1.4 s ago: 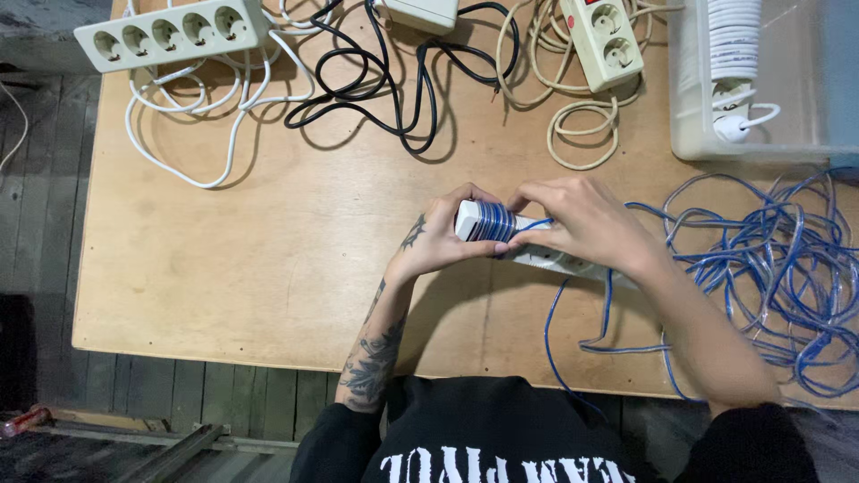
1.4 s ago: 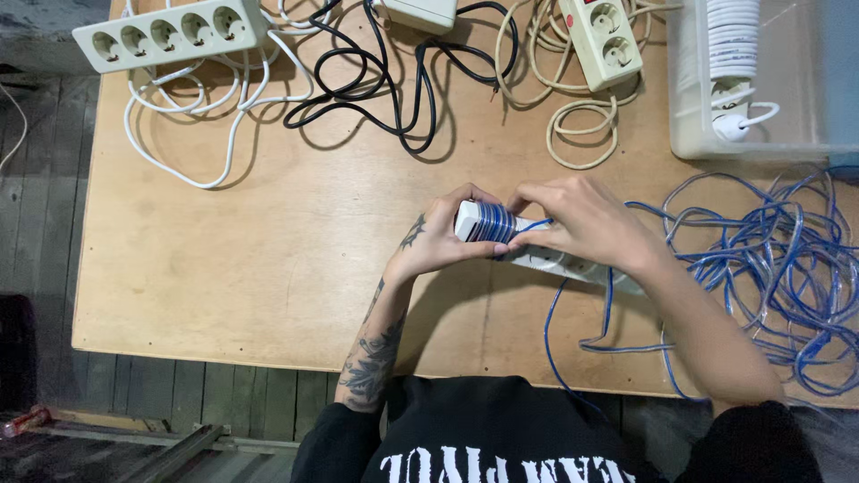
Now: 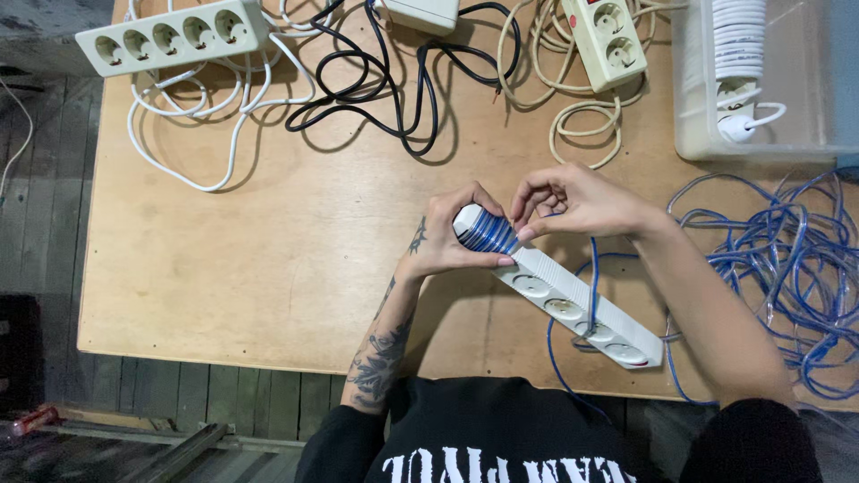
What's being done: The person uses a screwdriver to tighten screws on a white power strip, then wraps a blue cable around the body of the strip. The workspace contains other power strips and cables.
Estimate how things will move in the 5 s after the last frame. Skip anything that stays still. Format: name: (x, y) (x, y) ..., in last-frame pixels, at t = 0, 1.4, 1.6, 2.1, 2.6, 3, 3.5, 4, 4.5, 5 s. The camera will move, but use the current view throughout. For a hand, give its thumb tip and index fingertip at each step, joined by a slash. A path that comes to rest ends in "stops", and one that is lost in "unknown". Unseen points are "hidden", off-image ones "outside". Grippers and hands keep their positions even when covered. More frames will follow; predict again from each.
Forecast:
long white power strip with ribbed sides: (558, 288) (571, 310) (572, 308) (569, 301) (573, 327) (586, 323) (579, 332) (532, 215) (517, 211) (567, 203)
long blue cable: (772, 271) (759, 263) (762, 263) (767, 273) (768, 274) (770, 276) (768, 274) (808, 272) (791, 287) (783, 275)
left hand: (509, 259)/(493, 215) (493, 282)/(476, 236) (496, 273)/(479, 228) (495, 267)/(477, 225) (505, 291)/(488, 246) (507, 280)/(491, 236) (508, 286)/(498, 244) (454, 204)/(421, 181) (436, 203)/(404, 183) (457, 202)/(428, 183)
right hand: (526, 240)/(521, 224) (503, 252)/(473, 252) (504, 252)/(480, 248) (510, 245)/(479, 239) (520, 269)/(499, 262) (524, 268)/(506, 259) (521, 271)/(509, 261) (652, 220)/(665, 164) (704, 196)/(708, 173) (526, 239)/(528, 191)

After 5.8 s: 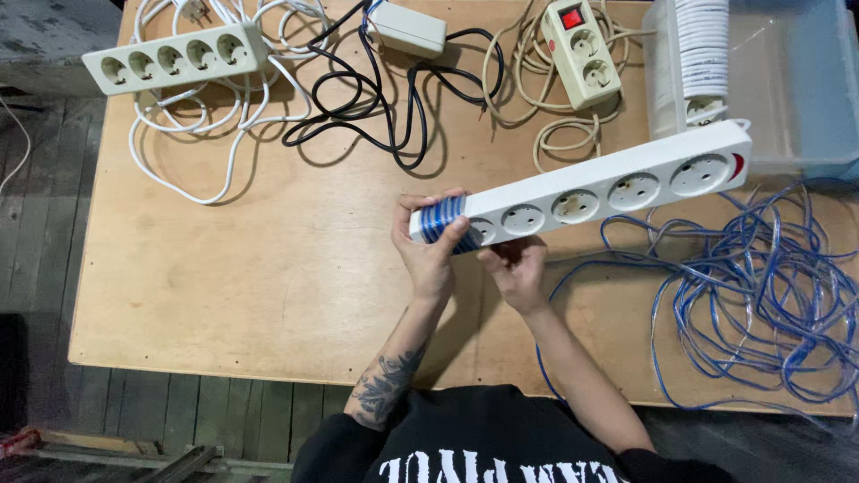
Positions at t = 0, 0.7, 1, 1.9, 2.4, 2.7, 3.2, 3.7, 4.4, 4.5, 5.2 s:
long white power strip with ribbed sides: (580, 192) (619, 206) (621, 194) (608, 164) (604, 197) (565, 159) (543, 151) (535, 159) (546, 217) (551, 220) (552, 259)
left hand: (466, 220)/(435, 206) (497, 252)/(483, 213) (482, 249)/(465, 211) (501, 235)/(475, 198) (507, 246)/(486, 205) (478, 217)/(455, 190) (472, 207)/(445, 186) (478, 204)/(451, 182) (497, 226)/(472, 200) (497, 228)/(475, 202) (497, 258)/(481, 220)
right hand: (485, 252)/(489, 233) (501, 256)/(509, 235) (509, 261)/(519, 233) (508, 243)/(509, 234) (511, 245)/(509, 248) (504, 261)/(506, 244) (509, 267)/(508, 255) (506, 265)/(510, 251) (516, 234)/(525, 223) (515, 225)/(526, 215) (514, 235)/(530, 216)

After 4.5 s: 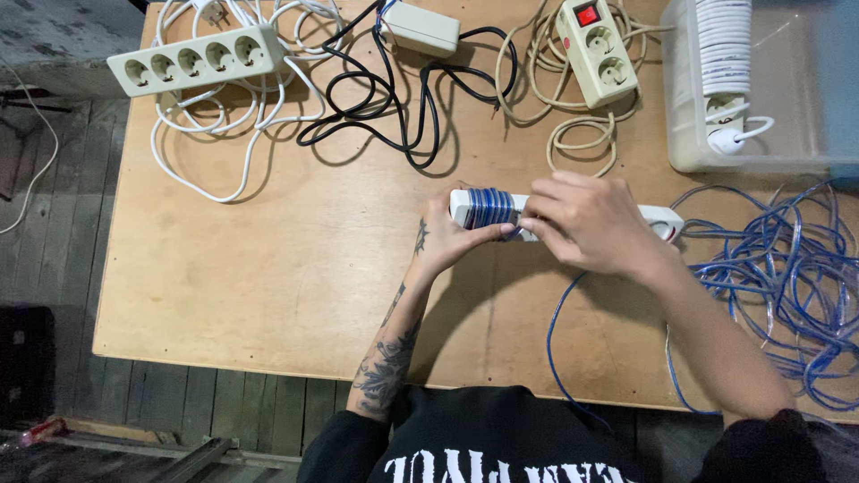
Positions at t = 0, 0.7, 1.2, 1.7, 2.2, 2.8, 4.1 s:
long white power strip with ribbed sides: (564, 219) (565, 258) (565, 264) (563, 267) (568, 299) (560, 303) (495, 234)
left hand: (509, 227)/(486, 200) (508, 257)/(493, 219) (504, 268)/(495, 224) (502, 278)/(496, 232) (496, 295)/(498, 251) (496, 291)/(502, 228) (480, 217)/(483, 199)
right hand: (527, 224)/(538, 214) (525, 235)/(542, 215) (525, 239)/(533, 223) (518, 253)/(528, 241) (518, 266)/(524, 259) (526, 270)/(535, 254) (521, 226)/(524, 204)

